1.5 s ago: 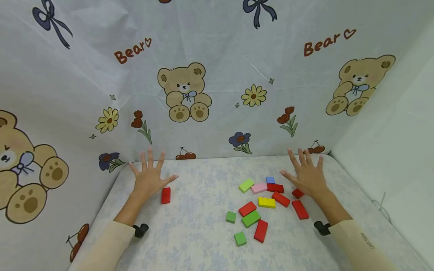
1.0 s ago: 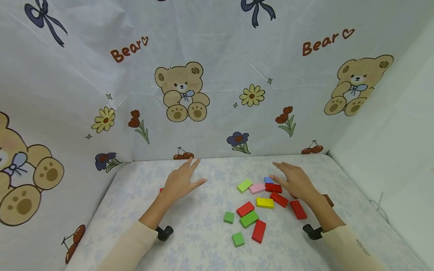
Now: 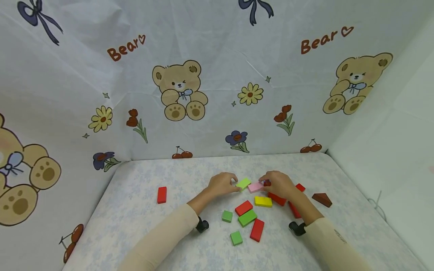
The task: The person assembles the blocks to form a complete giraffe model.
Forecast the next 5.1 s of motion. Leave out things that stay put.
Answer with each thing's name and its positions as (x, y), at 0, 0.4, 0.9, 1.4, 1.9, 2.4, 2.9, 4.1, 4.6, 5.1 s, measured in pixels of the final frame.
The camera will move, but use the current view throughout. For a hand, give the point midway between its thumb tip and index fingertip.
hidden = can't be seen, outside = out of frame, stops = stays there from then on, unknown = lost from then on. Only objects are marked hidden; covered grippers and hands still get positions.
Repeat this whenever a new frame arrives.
lime green rectangular block: (243, 184) (244, 184) (239, 183) (224, 183) (211, 194) (201, 207) (194, 213) stops
pink rectangular block: (256, 187) (256, 186) (254, 188) (247, 192) (234, 202) (219, 218) (203, 224) (196, 226) stops
left hand: (242, 187) (244, 189) (238, 188) (224, 187) (211, 200) (201, 210) (194, 214) (192, 216) stops
right hand: (263, 187) (263, 188) (262, 190) (256, 194) (243, 207) (228, 221) (212, 227) (203, 221) stops

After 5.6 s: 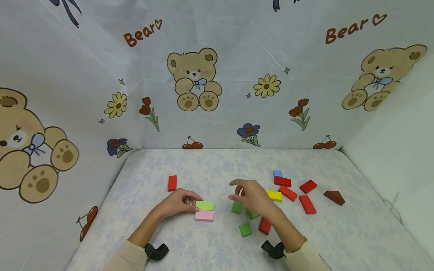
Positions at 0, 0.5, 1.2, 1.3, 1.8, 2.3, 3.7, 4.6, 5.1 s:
red rectangular block: (254, 201) (254, 201) (253, 202) (252, 201) (245, 195) (230, 200) (221, 205) stops
right hand: (231, 194) (258, 195) (260, 200) (260, 200) (252, 198) (237, 204) (228, 210) (230, 203) (252, 203)

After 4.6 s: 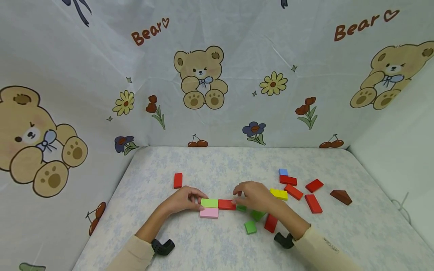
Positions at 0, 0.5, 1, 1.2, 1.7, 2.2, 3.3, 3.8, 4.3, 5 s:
red rectangular block: (271, 223) (271, 223) (271, 223) (272, 222) (272, 224) (273, 223) (248, 213) (235, 213) (230, 214) (227, 213)
right hand: (236, 201) (257, 201) (271, 213) (272, 217) (278, 226) (280, 227) (256, 218) (242, 217) (237, 218) (235, 218)

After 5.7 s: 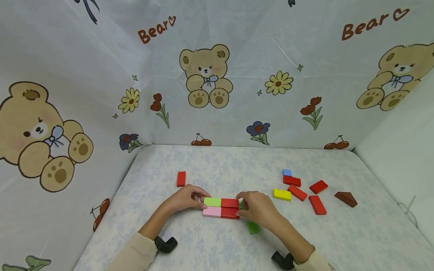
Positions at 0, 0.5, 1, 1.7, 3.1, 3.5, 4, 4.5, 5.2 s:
green rectangular block: (265, 211) (265, 211) (265, 211) (265, 212) (255, 210) (247, 217) (229, 233) (218, 233) (214, 229)
right hand: (239, 209) (239, 210) (256, 199) (269, 212) (262, 214) (253, 221) (236, 238) (226, 241) (221, 242)

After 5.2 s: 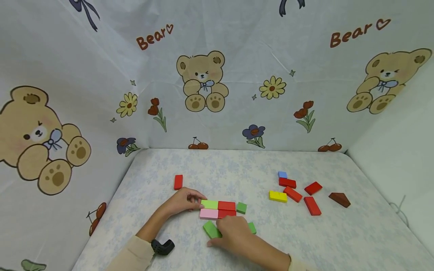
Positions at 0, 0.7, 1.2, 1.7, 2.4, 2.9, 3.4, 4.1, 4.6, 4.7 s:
green rectangular block: (212, 230) (206, 231) (202, 228) stops
right hand: (218, 243) (214, 246) (210, 243) (212, 237) (241, 204) (272, 181) (290, 175) (294, 183) stops

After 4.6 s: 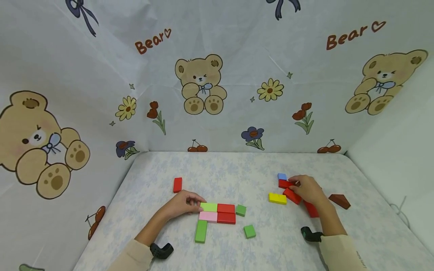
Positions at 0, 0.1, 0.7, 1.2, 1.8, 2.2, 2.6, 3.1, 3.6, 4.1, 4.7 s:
red rectangular block: (287, 184) (287, 184) (288, 185) (283, 179) (264, 181) (252, 196) (242, 216) (234, 233) (230, 236) stops
right hand: (294, 186) (293, 186) (294, 188) (288, 182) (269, 185) (258, 200) (246, 220) (238, 237) (235, 243) (236, 247) (239, 250)

